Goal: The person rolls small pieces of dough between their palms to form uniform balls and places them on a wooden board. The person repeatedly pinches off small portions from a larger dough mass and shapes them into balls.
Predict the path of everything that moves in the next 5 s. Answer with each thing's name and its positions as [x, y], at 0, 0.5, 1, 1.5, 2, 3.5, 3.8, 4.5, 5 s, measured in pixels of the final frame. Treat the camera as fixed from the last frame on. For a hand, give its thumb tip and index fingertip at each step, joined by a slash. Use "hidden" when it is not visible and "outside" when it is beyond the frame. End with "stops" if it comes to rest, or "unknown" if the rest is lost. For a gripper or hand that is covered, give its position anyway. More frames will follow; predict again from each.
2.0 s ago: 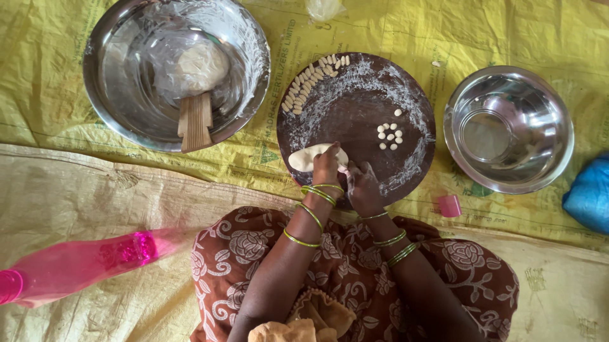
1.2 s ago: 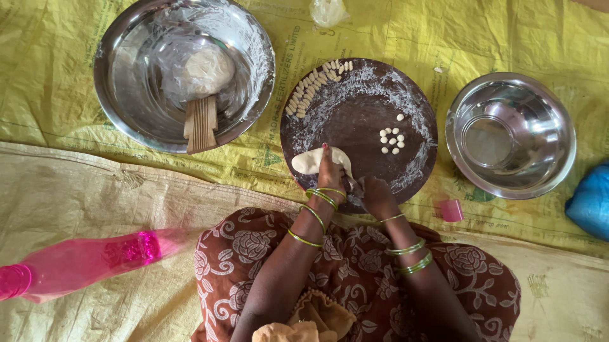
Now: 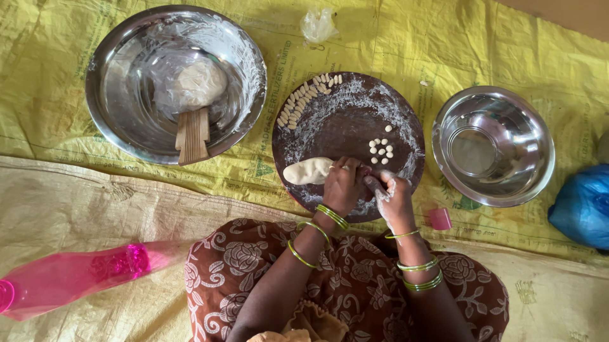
small dough ball: [366, 174] [370, 176] [378, 171] [368, 178] [395, 169] [385, 174] stops
left hand: [364, 169]/[360, 169] [356, 161]/[353, 157] [358, 160]/[356, 161] [358, 162]/[357, 165] [356, 160]/[355, 164] [363, 166]/[356, 162] [359, 170]/[348, 161] [351, 168]/[341, 168] [349, 160]/[352, 171]
right hand: [366, 178]/[366, 176] [372, 175]/[368, 169] [376, 171]/[370, 175] [366, 180]/[365, 176] [397, 167]/[400, 162] [385, 172]/[394, 167] [363, 177]/[363, 166] [343, 190]/[345, 176] [344, 199]/[352, 201]

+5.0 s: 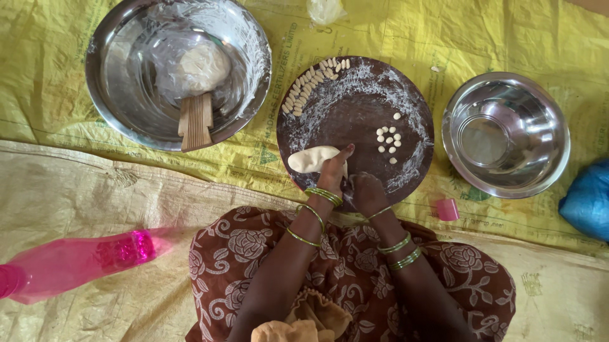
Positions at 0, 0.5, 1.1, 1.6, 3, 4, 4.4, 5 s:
small dough ball: [350, 179] [357, 174] hidden hidden hidden [345, 174] [345, 182] [391, 168]
left hand: [351, 146]/[354, 157] [355, 148]/[363, 160] [331, 139]/[350, 143] [317, 139]/[343, 141] [309, 134]/[341, 131] [315, 137]/[348, 137] [317, 138]/[347, 138] [379, 169]/[386, 156]
right hand: [346, 185]/[353, 188] [358, 172]/[359, 167] [345, 190]/[345, 159] [348, 205]/[339, 174] [351, 190]/[340, 175] [355, 185]/[347, 165] [350, 185]/[349, 177] [401, 170]/[392, 165]

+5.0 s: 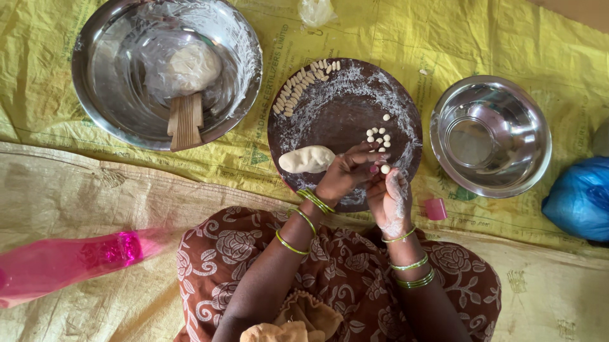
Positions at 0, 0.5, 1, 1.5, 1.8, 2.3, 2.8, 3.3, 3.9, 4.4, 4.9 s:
small dough ball: [385, 169] [377, 169] [403, 157] [390, 153] stops
small dough ball: hidden hidden hidden hidden hidden hidden [348, 183] hidden hidden [366, 202] [361, 221]
left hand: [374, 170]/[381, 157] [373, 166]/[377, 154] [348, 147]/[348, 141] [334, 145]/[336, 141] [338, 149]/[336, 146] [337, 148]/[336, 156] [320, 141]/[324, 150] [329, 140]/[347, 151] [314, 144]/[336, 138] [364, 185]/[367, 165] [358, 219]/[368, 212]
right hand: [396, 171]/[387, 166] [383, 170]/[378, 167] [404, 158]/[406, 153] [340, 173]/[349, 165] [341, 170]/[347, 167] [342, 169]/[344, 164] [345, 183]/[346, 185] [351, 197]/[349, 189] [350, 210]/[341, 188] [366, 201]/[356, 199] [384, 220]/[366, 218]

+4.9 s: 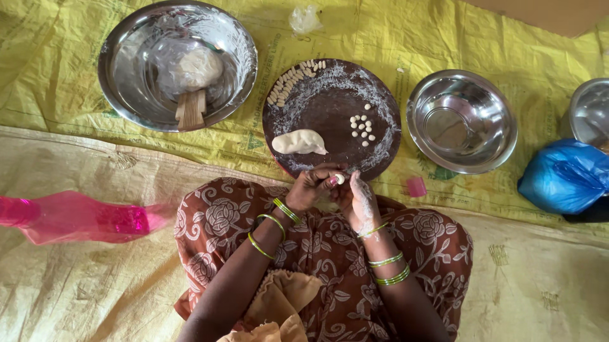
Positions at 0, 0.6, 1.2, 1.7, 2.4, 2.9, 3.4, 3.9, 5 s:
small dough ball: [339, 179] [343, 173] [342, 173] [334, 172] [348, 170] [397, 120] [389, 122] [389, 123] [371, 120]
left hand: [337, 180]/[346, 173] [339, 181]/[338, 167] [337, 174]/[342, 163] [330, 166]/[329, 161] [316, 154]/[313, 160] [322, 159]/[320, 159] [328, 161]/[329, 156] [325, 157]/[326, 156] [314, 159]/[313, 160]
right hand: [357, 174]/[342, 175] [350, 173]/[345, 167] [347, 173]/[344, 164] [340, 176]/[343, 164] [351, 167]/[344, 167] [399, 115]/[397, 116] [392, 122]/[390, 117] [388, 118]/[387, 113] [319, 150]/[325, 141]

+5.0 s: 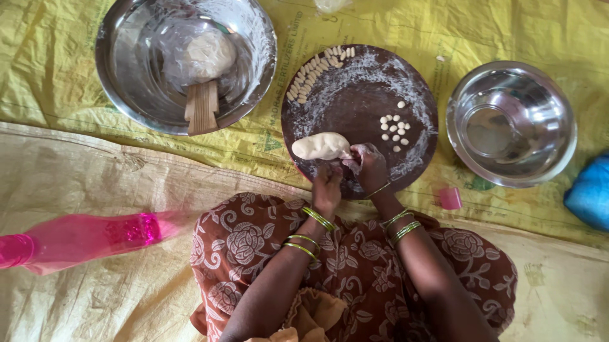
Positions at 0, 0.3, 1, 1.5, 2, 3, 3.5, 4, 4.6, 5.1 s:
small dough ball: hidden hidden [359, 152] [350, 153] [359, 162] [384, 177] [376, 162] [358, 152] [370, 182] [388, 175]
left hand: [339, 169]/[339, 170] [341, 165]/[343, 180] [337, 158]/[339, 178] [332, 154]/[339, 167] [323, 143]/[329, 143] [320, 149]/[341, 155] [320, 148]/[342, 155] [326, 147]/[342, 154] [324, 144]/[333, 146] [318, 150]/[343, 151]
right hand: [346, 160]/[354, 150] [346, 154]/[353, 146] [359, 151]/[360, 145] [350, 154]/[351, 151] [350, 162]/[349, 161] [389, 172]/[381, 174] [374, 157]/[373, 157] [351, 159]/[356, 148] [365, 181]/[365, 184] [399, 177]/[391, 171]

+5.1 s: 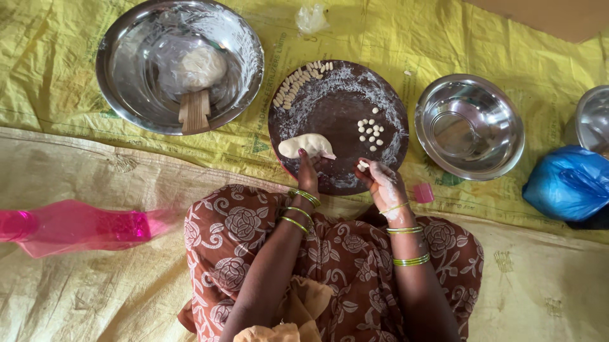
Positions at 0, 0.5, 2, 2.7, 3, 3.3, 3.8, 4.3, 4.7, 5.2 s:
small dough ball: [363, 165] [366, 166] [355, 167] [381, 159] [377, 161] [382, 161] [392, 142] [398, 134] [390, 130] [392, 129]
left hand: [300, 148]/[323, 151] [308, 148]/[324, 151] [321, 147]/[325, 146] [324, 147]/[332, 147] [322, 147]/[330, 151] [322, 147]/[330, 152] [328, 143]/[335, 143] [337, 142]/[341, 140] [336, 145]/[339, 141] [342, 144]/[343, 145]
right hand: [372, 166]/[365, 162] [373, 162]/[369, 166] [357, 172]/[354, 160] [381, 158]/[380, 156] [385, 160]/[379, 156] [388, 157]/[381, 157] [395, 145]/[393, 137] [397, 131]/[397, 128] [396, 129]/[396, 125] [401, 128]/[393, 124]

